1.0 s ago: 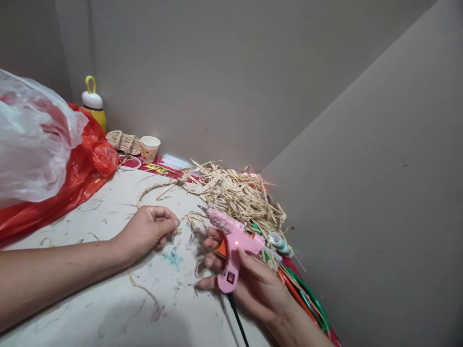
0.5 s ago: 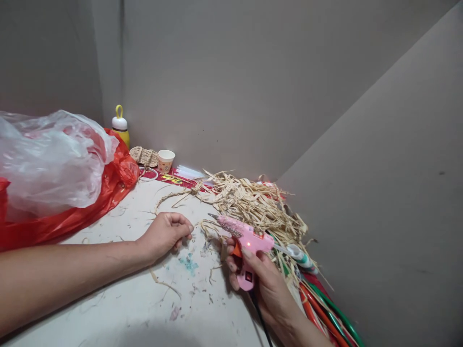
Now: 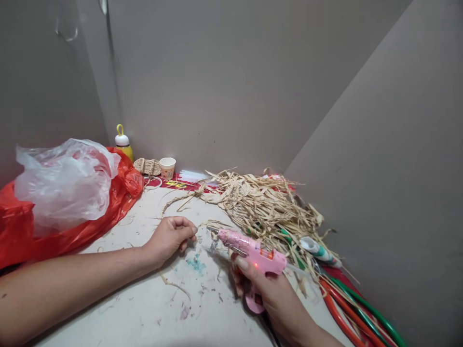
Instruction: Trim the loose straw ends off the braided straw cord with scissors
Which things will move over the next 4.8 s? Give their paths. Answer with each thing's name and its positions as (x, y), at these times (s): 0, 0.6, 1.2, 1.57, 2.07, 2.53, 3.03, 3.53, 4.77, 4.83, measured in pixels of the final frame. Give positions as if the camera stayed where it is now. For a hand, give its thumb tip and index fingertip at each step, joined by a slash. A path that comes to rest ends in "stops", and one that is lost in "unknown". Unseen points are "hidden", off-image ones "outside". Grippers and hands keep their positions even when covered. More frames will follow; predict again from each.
pink hot glue gun: (254, 258) (250, 195) (240, 241) (237, 241) (234, 242) (234, 244) stops
left hand: (199, 229)/(195, 234) (196, 226)/(192, 231) (193, 220)/(191, 225) (194, 221)/(192, 226) (195, 223)/(193, 227) stops
right hand: (236, 255)/(237, 280) (229, 207)/(230, 213) (229, 238)/(225, 257) (222, 243)/(227, 267) (217, 243)/(225, 267) (217, 248)/(225, 265) (217, 248)/(226, 265) (216, 247)/(214, 253) unknown

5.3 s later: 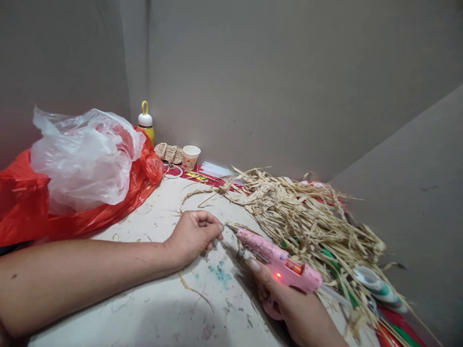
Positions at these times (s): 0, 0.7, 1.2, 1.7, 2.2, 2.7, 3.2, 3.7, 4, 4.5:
pink hot glue gun: (279, 264) (269, 261) (258, 293) stops
braided straw cord: (182, 203) (188, 203) (201, 211) (203, 216) (203, 216) (198, 211) (205, 216) (203, 216) (198, 216) (204, 213)
left hand: (224, 228)/(221, 232) (231, 228)/(227, 234) (248, 260)/(241, 262) (251, 273)/(244, 274) (240, 278)/(243, 288) (245, 259)/(239, 260) (250, 276)/(247, 276) (255, 274)/(248, 273) (249, 269)/(246, 275) unknown
right hand: (249, 262)/(267, 293) (250, 263)/(245, 253) (289, 272)/(275, 251) (268, 282)/(260, 275) (259, 274)/(270, 296) (292, 286)/(284, 268) (282, 281)/(257, 277) (270, 270)/(254, 271) (265, 271)/(255, 266) (267, 282)/(255, 277)

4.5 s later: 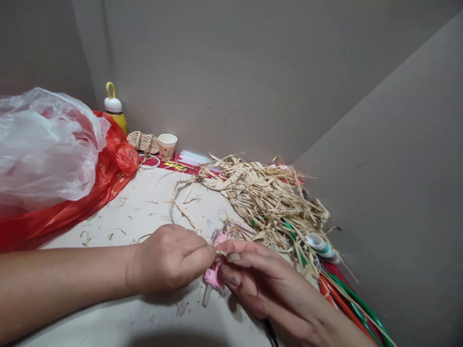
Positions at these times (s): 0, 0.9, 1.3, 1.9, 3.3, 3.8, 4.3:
braided straw cord: (174, 202) (165, 206) (168, 207) (165, 205) (168, 205) (180, 203) (165, 204)
right hand: (230, 258)/(221, 256) (248, 255)/(247, 237) (229, 259)/(221, 248) (231, 253)/(227, 232) (234, 238)/(224, 257) (227, 261)/(235, 279) (258, 273)/(251, 289)

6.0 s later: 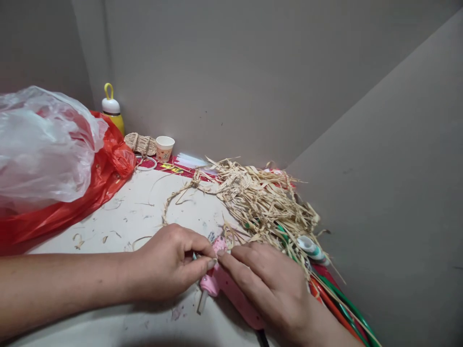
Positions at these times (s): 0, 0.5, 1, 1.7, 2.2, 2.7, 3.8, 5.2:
pink hot glue gun: (217, 279) (217, 279) (217, 279) (217, 279) outside hidden outside (413, 290)
braided straw cord: (164, 215) (167, 213) (165, 213) (163, 209) (160, 205) stops
right hand: (234, 272)/(218, 256) (241, 242)/(232, 264) (229, 274)/(222, 277) (236, 292)/(238, 269) (307, 318)/(296, 286) outside (395, 268)/(370, 253) (409, 308)/(389, 275)

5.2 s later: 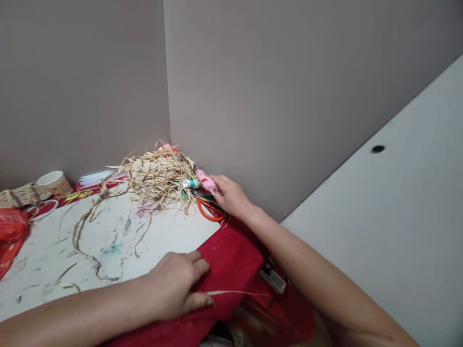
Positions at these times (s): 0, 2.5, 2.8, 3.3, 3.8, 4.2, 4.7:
pink hot glue gun: (207, 183) hidden hidden hidden (189, 201) stops
pile of loose straw: (156, 179) (154, 177) (151, 173) (157, 158) stops
left hand: (208, 294)/(209, 281) (151, 200)/(153, 190) (152, 187)/(151, 178) (150, 168)/(150, 166) (143, 171)/(146, 161) (152, 176)/(152, 168) (163, 192)/(168, 188)
right hand: (213, 191)/(205, 182) (161, 186)/(162, 166) (161, 169)/(163, 165) (158, 160)/(159, 154) (163, 165)/(160, 156) (167, 171)/(176, 170) (173, 192)/(172, 182)

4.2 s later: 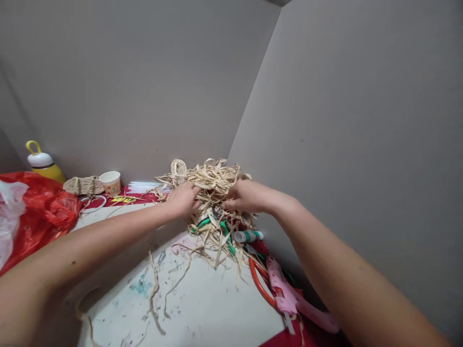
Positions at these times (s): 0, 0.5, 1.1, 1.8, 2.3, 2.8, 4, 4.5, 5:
braided straw cord: (151, 258) (151, 258) (151, 258) (151, 258) (151, 258) (151, 258) (84, 262) (38, 289) (65, 266)
green-handled pliers: (216, 222) (219, 224) (216, 197) (214, 204) stops
left hand: (200, 203)/(201, 193) (206, 225)/(212, 222) (208, 205)/(212, 199) (119, 237)/(121, 235) (109, 230)/(106, 224) (123, 224)/(129, 226) (137, 191)/(133, 195) (135, 192)/(134, 187) (137, 197)/(136, 193)
right hand: (222, 205)/(231, 206) (216, 229)/(216, 215) (218, 201)/(220, 195) (199, 264)/(199, 267) (147, 275)/(146, 249) (142, 264)/(132, 269) (173, 197)/(168, 187) (145, 200)/(143, 206) (156, 194)/(151, 191)

